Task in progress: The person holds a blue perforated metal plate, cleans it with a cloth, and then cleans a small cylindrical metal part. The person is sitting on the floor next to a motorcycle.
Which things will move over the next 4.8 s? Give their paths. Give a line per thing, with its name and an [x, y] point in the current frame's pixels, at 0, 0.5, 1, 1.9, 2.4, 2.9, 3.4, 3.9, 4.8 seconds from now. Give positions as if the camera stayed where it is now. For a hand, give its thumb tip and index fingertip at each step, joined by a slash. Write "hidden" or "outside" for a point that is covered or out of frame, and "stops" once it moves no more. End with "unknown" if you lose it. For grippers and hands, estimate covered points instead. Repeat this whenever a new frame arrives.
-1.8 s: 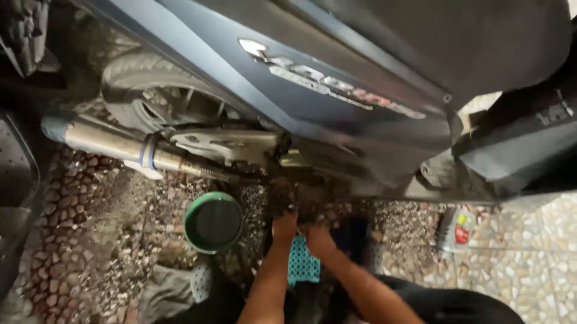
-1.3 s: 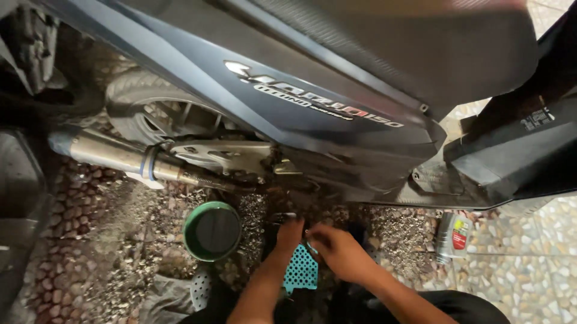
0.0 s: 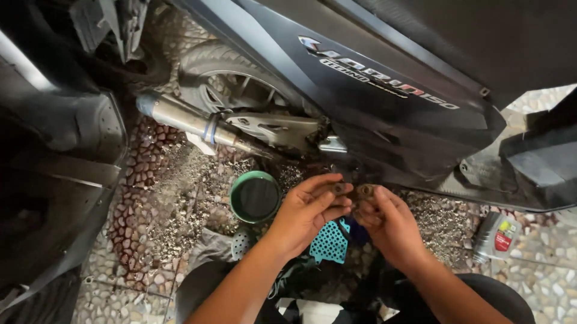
small metal bushing: [339, 189] [349, 199] [345, 196] [346, 196] hidden hidden hidden hidden [328, 184]
small metal bushing: [365, 191] [360, 201] [370, 193] [362, 201] [355, 216] [368, 216] [374, 218] [374, 221] [365, 195]
left hand: [331, 193]/[341, 179] [341, 206]/[343, 192] [341, 204]/[339, 192] [341, 204]/[338, 194] [353, 218]/[353, 201] [350, 226]/[361, 202] [351, 226]/[362, 205] [349, 226]/[360, 205] [329, 197]/[324, 174]
right hand: [377, 188]/[362, 195] [370, 210]/[372, 193] [376, 198]/[372, 186] [378, 198]/[368, 195] [362, 216]/[348, 211] [356, 217]/[348, 219] [357, 221]/[348, 217] [357, 222]/[349, 219] [375, 193]/[363, 189]

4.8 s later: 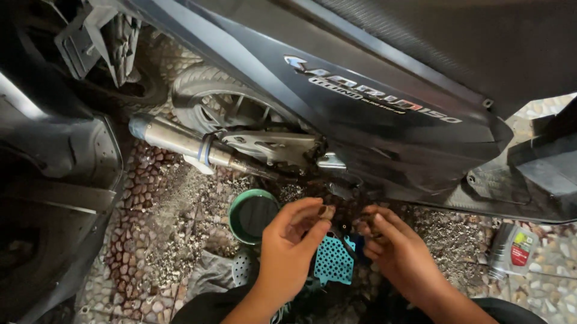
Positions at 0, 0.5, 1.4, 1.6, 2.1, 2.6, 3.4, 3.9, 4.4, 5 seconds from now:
small metal bushing: [325, 212] [316, 210] [305, 193] [300, 189] [329, 200] [341, 214] [323, 198] [316, 200] [327, 216] [293, 217]
small metal bushing: [367, 219] [366, 217] [364, 200] [371, 191] hidden hidden hidden hidden hidden hidden
left hand: [326, 226]/[321, 201] [305, 209]/[313, 202] [295, 200]/[305, 189] [292, 196]/[299, 183] [327, 206]/[333, 195] [336, 223]/[339, 211] [324, 209]/[323, 193] [316, 210]/[315, 197] [326, 225]/[327, 209] [295, 226]/[292, 207]
right hand: [377, 218]/[365, 212] [375, 215]/[361, 208] [373, 201]/[360, 189] [385, 188]/[370, 180] [383, 191]/[370, 192] [391, 203]/[376, 200] [347, 203]/[343, 194] [340, 202]/[335, 197] [351, 220]/[342, 216] [333, 257]/[334, 264]

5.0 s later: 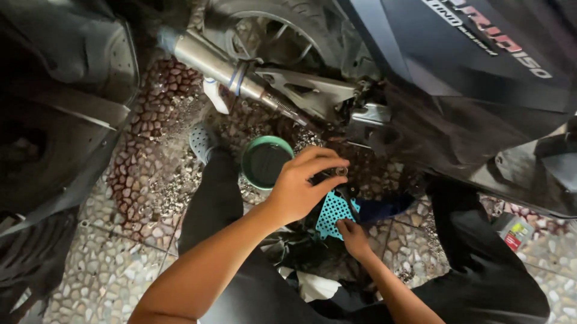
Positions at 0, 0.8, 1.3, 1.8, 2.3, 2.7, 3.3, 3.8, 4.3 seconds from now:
small metal bushing: [342, 171] [344, 168] [337, 164] hidden hidden hidden [403, 190] [400, 189] [403, 196]
left hand: [342, 181]/[343, 160] [331, 174]/[339, 162] [326, 166]/[340, 158] [322, 154]/[327, 146] [325, 194]/[325, 189] [384, 198]/[388, 185] [392, 190]/[396, 185] [397, 197]/[398, 186] [406, 205]/[403, 190]
right hand: [338, 221]/[336, 227] [345, 203]/[342, 196] [341, 204]/[338, 202] [338, 211]/[333, 211] [367, 204]/[369, 193] [421, 171]/[414, 166] [430, 183]/[415, 182] [410, 196]/[408, 183] [407, 193]/[405, 181]

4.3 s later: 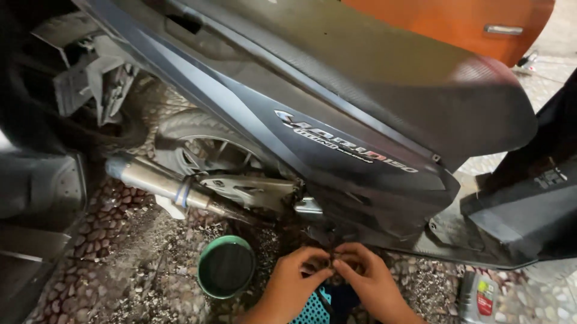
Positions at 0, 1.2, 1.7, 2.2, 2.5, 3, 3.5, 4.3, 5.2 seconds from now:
small metal bushing: [328, 262] [300, 235] [311, 246] [313, 250] [321, 256] [309, 246] [314, 247] [315, 253] [316, 265]
small metal bushing: hidden [369, 226] [358, 228] [333, 229] [332, 231] [328, 237] [324, 244] [320, 248] [319, 258]
left hand: [330, 270]/[328, 257] [297, 248]/[296, 230] [305, 248]/[312, 237] [313, 259]/[316, 244] [319, 262]/[324, 248] [299, 239]/[313, 242] [302, 242]/[316, 240] [310, 260]/[310, 248] [305, 256]/[315, 247]
right hand: [338, 260]/[338, 250] [372, 231]/[371, 222] [360, 231]/[357, 223] [335, 233]/[334, 227] [333, 235]/[332, 228] [330, 244]/[328, 232] [328, 253]/[326, 237] [327, 258]/[325, 242] [323, 272]/[321, 247]

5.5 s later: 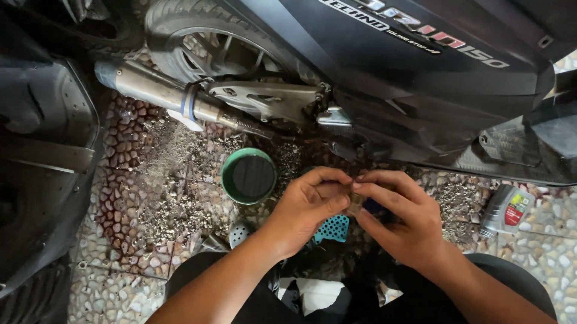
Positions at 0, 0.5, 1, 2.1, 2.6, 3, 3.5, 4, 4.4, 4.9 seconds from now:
small metal bushing: [353, 208] [355, 212] [356, 216] [348, 202] [340, 204] [339, 207] stops
small metal bushing: [356, 198] [357, 205] [359, 213] [357, 200] [350, 201] [352, 203] [351, 206] [352, 207] [354, 210] [351, 212]
tan cylindrical sleeve: hidden hidden hidden [380, 190] [362, 198] [367, 201] [366, 205] [372, 202] [372, 210] [362, 213]
left hand: [344, 199]/[350, 180] [358, 227]/[353, 200] [354, 222]/[359, 200] [354, 217]/[351, 196] [352, 216]/[343, 193] [350, 219]/[341, 195] [352, 221]/[344, 197] [349, 219]/[343, 198] [348, 221]/[347, 199] [348, 223]/[350, 201]
right hand: [359, 211]/[358, 185] [360, 212]/[363, 199] [366, 210]/[395, 182] [382, 204]/[380, 181] [371, 212]/[373, 195] [371, 214]/[375, 192] [373, 217]/[374, 197] [377, 215]/[387, 183] [374, 225]/[389, 196] [367, 227]/[376, 207]

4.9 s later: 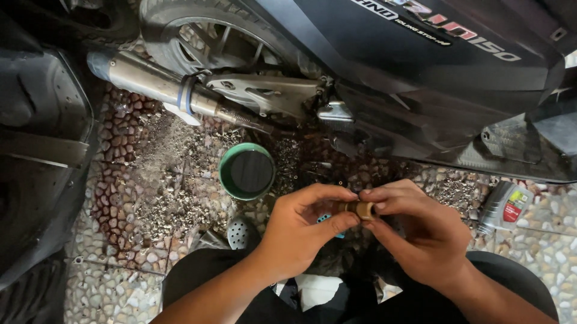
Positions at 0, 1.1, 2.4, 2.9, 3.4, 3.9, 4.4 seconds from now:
small metal bushing: [343, 208] [354, 213] [359, 214] [356, 207] [358, 219] [358, 213] [350, 212]
small metal bushing: [353, 209] [357, 203] [361, 201] [364, 192] [369, 190] [358, 196] [363, 197]
tan cylindrical sleeve: [365, 211] [360, 190] [364, 189] [368, 181] [367, 178] [357, 187] [360, 186]
left hand: [350, 220]/[352, 197] [333, 192]/[353, 197] [341, 205]/[352, 199] [340, 203]/[351, 194] [350, 224]/[353, 209] [350, 222]/[355, 210] [342, 215]/[354, 203]
right hand: [370, 224]/[379, 205] [350, 222]/[362, 180] [354, 224]/[368, 178] [373, 202]/[370, 172] [385, 191]/[368, 175] [372, 200]/[356, 185] [380, 195]/[358, 184]

